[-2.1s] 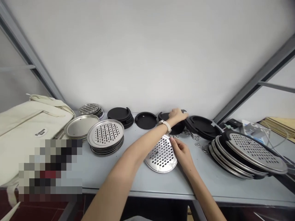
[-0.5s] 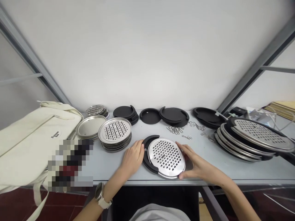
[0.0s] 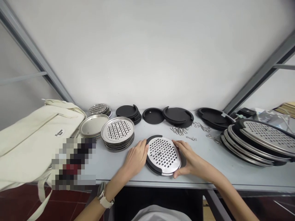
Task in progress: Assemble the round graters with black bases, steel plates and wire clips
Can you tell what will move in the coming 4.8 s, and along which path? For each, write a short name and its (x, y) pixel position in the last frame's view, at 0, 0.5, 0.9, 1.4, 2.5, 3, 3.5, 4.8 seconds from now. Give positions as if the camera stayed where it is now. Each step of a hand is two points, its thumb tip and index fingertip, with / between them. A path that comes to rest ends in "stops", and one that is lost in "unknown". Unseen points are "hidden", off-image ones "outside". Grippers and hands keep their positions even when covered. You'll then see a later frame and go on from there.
round perforated steel plate: (164, 155) (160, 151) stops
right hand: (173, 176)/(170, 140) (168, 169)/(169, 138) (196, 140)/(194, 136) (206, 137)/(206, 135) (186, 137)/(184, 136) (188, 138)/(185, 138) (198, 127)/(197, 126) (190, 129)/(188, 129)

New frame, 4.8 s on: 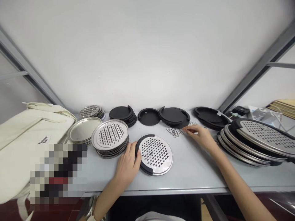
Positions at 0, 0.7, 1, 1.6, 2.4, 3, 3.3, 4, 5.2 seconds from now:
bent wire hook: (180, 131) (176, 139) (177, 143) (174, 143) (161, 132) stops
left hand: (139, 150)/(139, 144) (138, 151)/(140, 144) (157, 151)/(161, 148) (161, 137)/(162, 138) (162, 132)/(164, 133) (160, 131)/(163, 131) (160, 130)/(162, 130) stops
right hand: (186, 130)/(184, 130) (180, 137)/(178, 139) (181, 139)/(179, 141) (178, 141)/(176, 143) (167, 135)/(166, 135) (167, 129)/(165, 128) (165, 129)/(163, 130) (163, 134)/(162, 135) (164, 134)/(163, 136)

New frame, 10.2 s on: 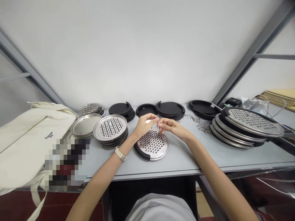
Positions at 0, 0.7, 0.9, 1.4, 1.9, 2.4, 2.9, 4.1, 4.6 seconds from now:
small wire clip: (158, 123) (158, 123) (158, 123) (158, 122) (158, 124) (159, 123) (159, 122) (160, 120) (164, 121)
bent wire hook: (157, 126) (157, 126) (157, 126) (157, 126) (157, 125) (158, 126) (158, 125) (160, 123) (164, 125)
left hand: (159, 119)/(158, 120) (158, 118)/(157, 119) (158, 118)/(157, 119) (159, 119)/(158, 121) (159, 120)/(158, 121) (159, 120)/(158, 121) (157, 119)/(157, 121) (156, 125)/(158, 124) (152, 129)/(151, 128)
right hand: (160, 125)/(160, 128) (158, 125)/(159, 128) (158, 124)/(160, 128) (160, 126)/(161, 128) (158, 126)/(160, 128) (159, 124)/(161, 126) (160, 122)/(162, 126) (161, 118)/(160, 119) (165, 118)/(168, 124)

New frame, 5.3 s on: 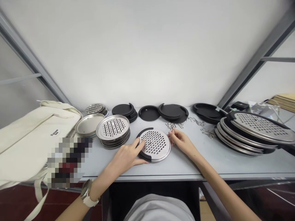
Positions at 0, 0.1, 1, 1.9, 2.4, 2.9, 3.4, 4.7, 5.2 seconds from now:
round black base: (153, 145) (152, 144) (156, 151) (151, 153) stops
small wire clip: (170, 132) (170, 132) (171, 130) (165, 135) (163, 140) stops
left hand: (146, 161)/(145, 141) (146, 161)/(144, 141) (144, 139)/(147, 144) (142, 137)/(140, 135) (162, 147)/(159, 143) (161, 147)/(159, 143) (161, 147)/(158, 143) (161, 148)/(163, 140) (162, 147)/(164, 139)
right hand: (169, 132)/(173, 139) (169, 131)/(173, 139) (171, 131)/(171, 137) (167, 135)/(167, 137) (165, 140)/(165, 144) (166, 143)/(167, 147) (165, 142)/(167, 148) (166, 143)/(166, 149) (165, 142)/(165, 149)

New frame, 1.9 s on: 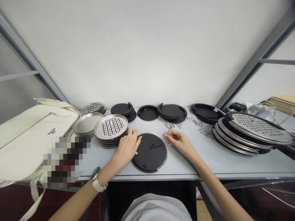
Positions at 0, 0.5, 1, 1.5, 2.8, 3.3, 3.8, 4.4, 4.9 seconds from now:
small wire clip: (164, 135) (162, 140) (162, 141) (162, 140) (163, 141) (163, 141) hidden hidden hidden
left hand: (141, 137)/(139, 135) (160, 146)/(157, 143) (159, 147)/(157, 143) (160, 147)/(157, 142) (160, 147)/(162, 140) stops
right hand: (165, 135)/(165, 137) (164, 140)/(163, 144) (164, 143)/(166, 146) (164, 142)/(166, 148) (164, 143)/(165, 149) (164, 142)/(163, 148) (164, 143)/(165, 149) stops

